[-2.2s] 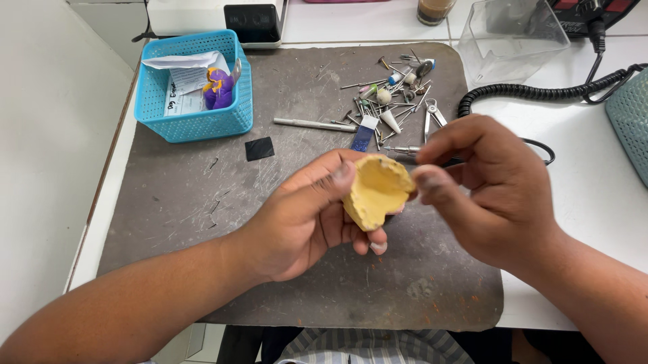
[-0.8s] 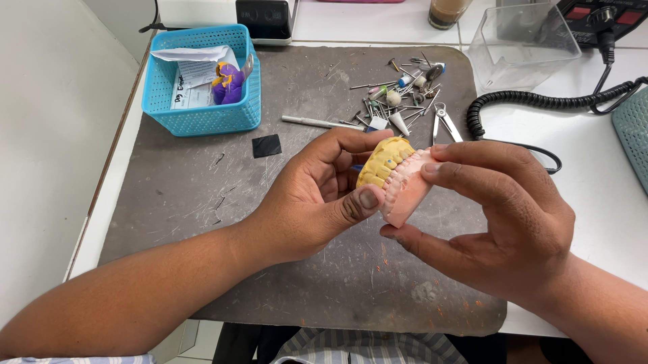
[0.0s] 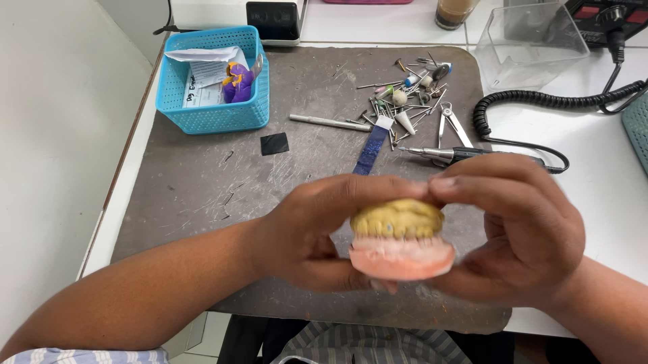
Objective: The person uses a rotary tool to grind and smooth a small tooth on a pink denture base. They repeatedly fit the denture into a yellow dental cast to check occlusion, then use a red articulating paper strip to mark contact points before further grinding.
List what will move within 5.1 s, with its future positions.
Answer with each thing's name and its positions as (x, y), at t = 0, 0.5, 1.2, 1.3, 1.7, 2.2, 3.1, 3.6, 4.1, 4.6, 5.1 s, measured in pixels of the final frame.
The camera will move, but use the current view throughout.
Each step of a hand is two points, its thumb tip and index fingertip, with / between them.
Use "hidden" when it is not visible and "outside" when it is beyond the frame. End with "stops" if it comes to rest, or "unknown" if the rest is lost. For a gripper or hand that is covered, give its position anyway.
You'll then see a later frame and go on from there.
yellow dental cast: (397, 220) (394, 218) (377, 167) (365, 161) (363, 168) (323, 95) (351, 116) (344, 108) (365, 140) (371, 159) (367, 160)
pink denture model: (402, 258) (402, 247) (388, 198) (382, 189) (383, 189) (402, 188) stops
red and blue articulating paper strip: (373, 147) (373, 147) (373, 147) (373, 147) (373, 147) (373, 147) (373, 147) (372, 155) (488, 19) (430, 85) (437, 113)
left hand: (389, 279)/(407, 190) (395, 276)/(419, 190) (390, 231)/(396, 152) (388, 213)/(381, 146) (391, 200)/(383, 141) (290, 82)/(323, 62) (329, 109)/(358, 74) (313, 96)/(355, 72) (342, 138)/(377, 94) (351, 157)/(389, 124) (341, 153)/(374, 100)
right hand: (407, 269)/(445, 186) (406, 262)/(431, 191) (406, 222)/(412, 150) (403, 216)/(417, 137) (367, 218)/(400, 165) (402, 214)/(392, 167) (409, 175)/(399, 145) (398, 128)/(391, 115) (439, 89)/(443, 85) (411, 140)/(399, 114) (434, 121)/(435, 107)

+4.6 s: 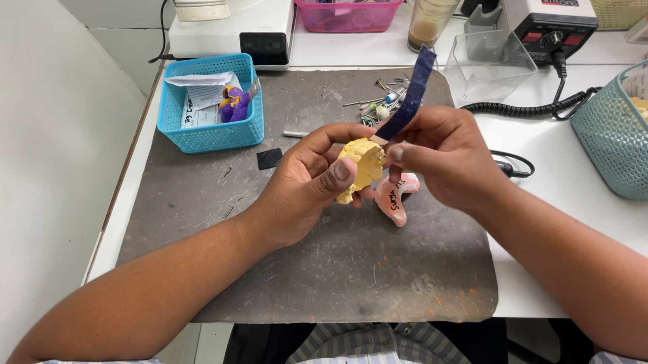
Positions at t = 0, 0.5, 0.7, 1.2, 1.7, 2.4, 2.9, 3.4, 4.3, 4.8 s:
yellow dental cast: (360, 168) (357, 169) (355, 167) (336, 155) (335, 162) (349, 161) (353, 165) (357, 162) (361, 159) (361, 155)
pink denture model: (393, 198) (393, 198) (393, 198) (393, 198) (427, 121) (413, 167) (382, 183) (386, 179) (389, 177) (389, 173)
red and blue articulating paper strip: (411, 97) (414, 119) (412, 127) (394, 109) (389, 132) (378, 148) (385, 138) (404, 136) (407, 136) (405, 126)
left hand: (344, 165)/(374, 137) (335, 162)/(359, 116) (329, 161)/(356, 126) (297, 148)/(336, 117) (293, 155)/(340, 128) (335, 186)/(349, 128) (344, 212)/(338, 100) (351, 219)/(354, 143) (346, 193)/(353, 144) (351, 193)/(353, 140)
right hand: (395, 150)/(382, 127) (414, 132)/(414, 120) (408, 141)/(406, 127) (400, 241)/(388, 168) (413, 148)/(431, 107) (419, 224)/(417, 107) (372, 249)/(414, 154) (370, 232)/(400, 169) (367, 230)/(400, 171) (375, 230)/(409, 160)

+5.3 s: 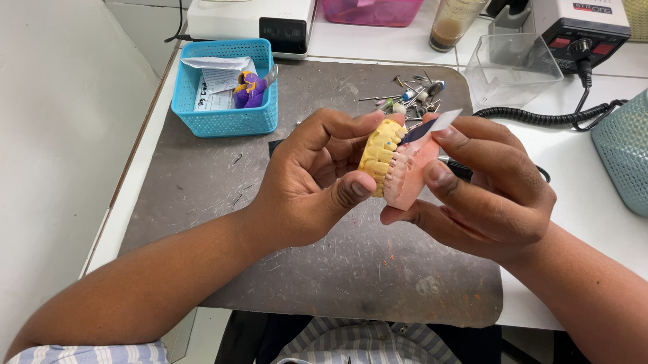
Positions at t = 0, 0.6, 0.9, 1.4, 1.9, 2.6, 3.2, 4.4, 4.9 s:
yellow dental cast: (381, 155) (376, 153) (378, 150) (344, 127) (363, 156) (349, 171) hidden hidden hidden
pink denture model: (411, 171) (404, 172) (406, 175) (396, 181) (393, 186) stops
red and blue articulating paper strip: (429, 126) (424, 127) (427, 133) (392, 222) stops
small tooth crown: hidden hidden hidden hidden hidden (398, 151) (387, 154) (379, 177) (366, 160)
left hand: (365, 190)/(371, 139) (364, 182)/(372, 134) (365, 191)/(368, 135) (323, 102)/(350, 100) (337, 126)/(369, 123) (341, 146)/(354, 155) (367, 168)/(374, 162) (369, 180)/(369, 182) (351, 165)/(359, 163)
right hand: (379, 220)/(421, 176) (382, 225)/(417, 168) (377, 216)/(414, 166) (401, 221)/(389, 165) (403, 169)/(415, 135) (397, 161)/(406, 149) (387, 160)/(394, 146) (394, 194)/(403, 176) (452, 174)/(450, 150)

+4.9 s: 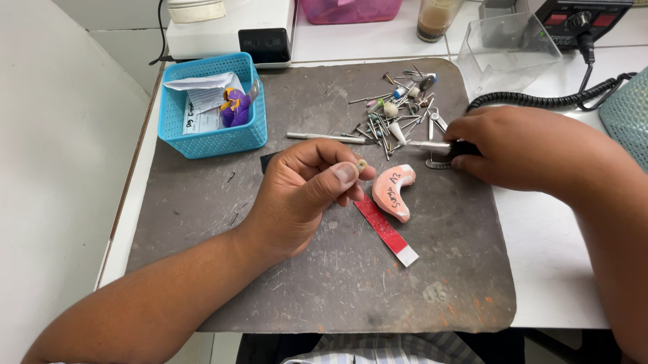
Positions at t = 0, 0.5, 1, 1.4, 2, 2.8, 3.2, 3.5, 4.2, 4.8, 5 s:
small tooth crown: (361, 165) (365, 178) (370, 195) stops
black corded rotary handpiece: (453, 149) (438, 174) (411, 194) stops
left hand: (346, 171)/(355, 168) (351, 187)/(353, 189) (361, 210)/(352, 214) (365, 215)/(361, 219) (369, 218)/(363, 215) (368, 218)/(362, 218) (365, 215)/(361, 212) (366, 216)/(362, 217) stops
right hand: (455, 166)/(451, 141) (406, 200)/(443, 183) (373, 213)/(435, 209) (374, 213)/(433, 210) (375, 211)/(430, 208) (374, 213)/(428, 206) (373, 209)/(427, 206) (371, 208)/(431, 205) stops

